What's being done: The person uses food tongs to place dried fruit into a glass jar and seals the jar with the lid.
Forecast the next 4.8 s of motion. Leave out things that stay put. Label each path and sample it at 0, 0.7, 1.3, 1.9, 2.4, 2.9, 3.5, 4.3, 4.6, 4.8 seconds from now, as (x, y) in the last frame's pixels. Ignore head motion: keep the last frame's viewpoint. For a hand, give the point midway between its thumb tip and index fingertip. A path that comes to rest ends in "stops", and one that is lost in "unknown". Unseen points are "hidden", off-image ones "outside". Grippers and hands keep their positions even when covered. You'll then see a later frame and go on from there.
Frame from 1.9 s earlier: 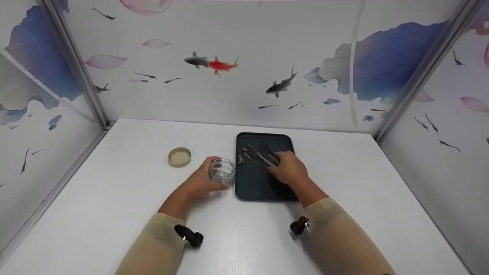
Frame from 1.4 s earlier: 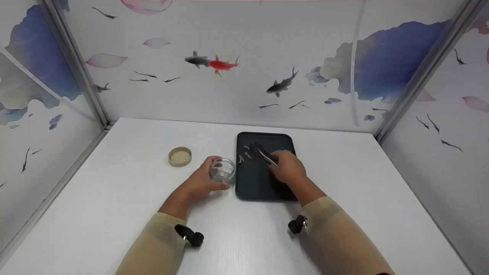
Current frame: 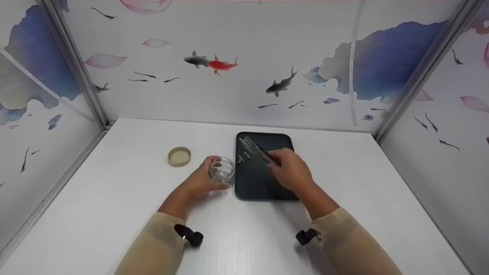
metal food tongs: (261, 152) (251, 165) (248, 168) (247, 167) (251, 163) (258, 156) (263, 157) stops
small dried fruit piece: (241, 140) (225, 151) (220, 156) hidden hidden hidden hidden hidden hidden hidden
right hand: (271, 160) (262, 171) (258, 176) (257, 174) (262, 168) (269, 162) (273, 163) stops

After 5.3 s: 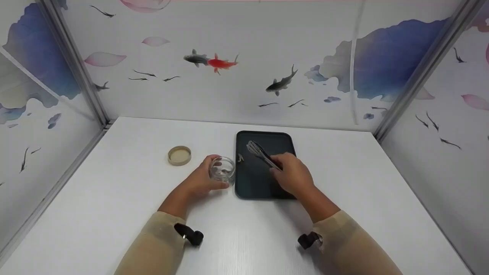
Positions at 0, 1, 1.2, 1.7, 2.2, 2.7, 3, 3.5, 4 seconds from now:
metal food tongs: (264, 157) (255, 164) (249, 168) (242, 173) (243, 171) (252, 162) (257, 159) (258, 164) (259, 163)
small dried fruit piece: (248, 146) (232, 151) hidden hidden hidden hidden hidden hidden hidden
right hand: (274, 164) (263, 171) (258, 175) (251, 180) (252, 178) (262, 168) (267, 166) stops

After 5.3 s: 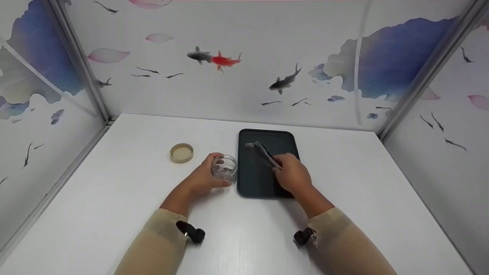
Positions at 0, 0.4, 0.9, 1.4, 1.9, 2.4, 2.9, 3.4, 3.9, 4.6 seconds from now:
metal food tongs: (268, 156) (269, 156) (267, 160) (260, 166) (251, 169) (250, 170) (247, 170) (264, 162) (292, 158) (327, 155)
small clump of dried fruit: (249, 145) (248, 144) (244, 146) (233, 151) (224, 155) (222, 159) hidden hidden hidden hidden
right hand: (277, 165) (278, 164) (277, 168) (270, 174) (260, 177) (258, 178) (257, 176) (274, 168) (302, 164) (332, 160)

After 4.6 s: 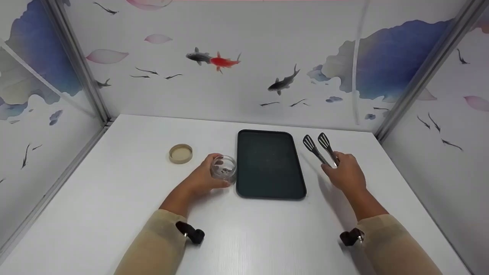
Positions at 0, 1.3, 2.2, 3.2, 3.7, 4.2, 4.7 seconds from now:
metal food tongs: (325, 155) (332, 160) (332, 159) (335, 166) stops
right hand: (331, 160) (338, 164) (336, 152) (273, 152) (254, 156) (246, 160) (236, 165)

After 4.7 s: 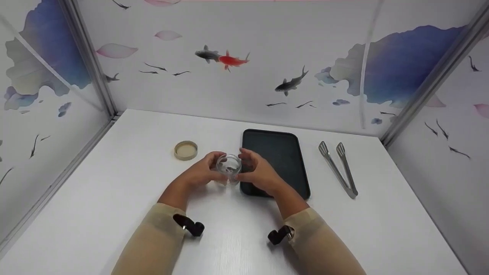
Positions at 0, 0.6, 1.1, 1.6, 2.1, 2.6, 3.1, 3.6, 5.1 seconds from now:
round beige jar lid: (186, 150) (186, 150) (186, 150) (186, 150) (186, 150) (186, 150) (187, 150) (187, 150) (203, 151)
left hand: (231, 166) (229, 165) (229, 163) (217, 153) (198, 147) (188, 145) (190, 148) (191, 149) (209, 150)
right hand: (240, 164) (233, 167) (231, 168) (231, 169) (231, 169) (231, 169) (231, 169) (232, 168) (233, 159)

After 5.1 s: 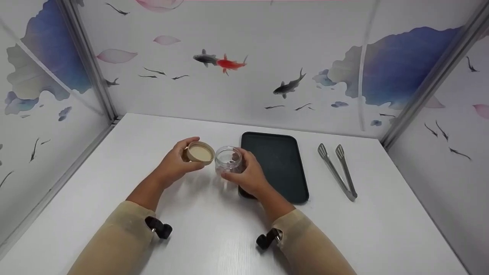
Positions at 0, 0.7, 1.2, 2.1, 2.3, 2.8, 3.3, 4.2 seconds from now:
round beige jar lid: (200, 154) (204, 148) (216, 150) (225, 156) stops
left hand: (206, 152) (211, 145) (224, 148) (233, 154) (233, 156) (235, 151) (235, 157) (234, 157)

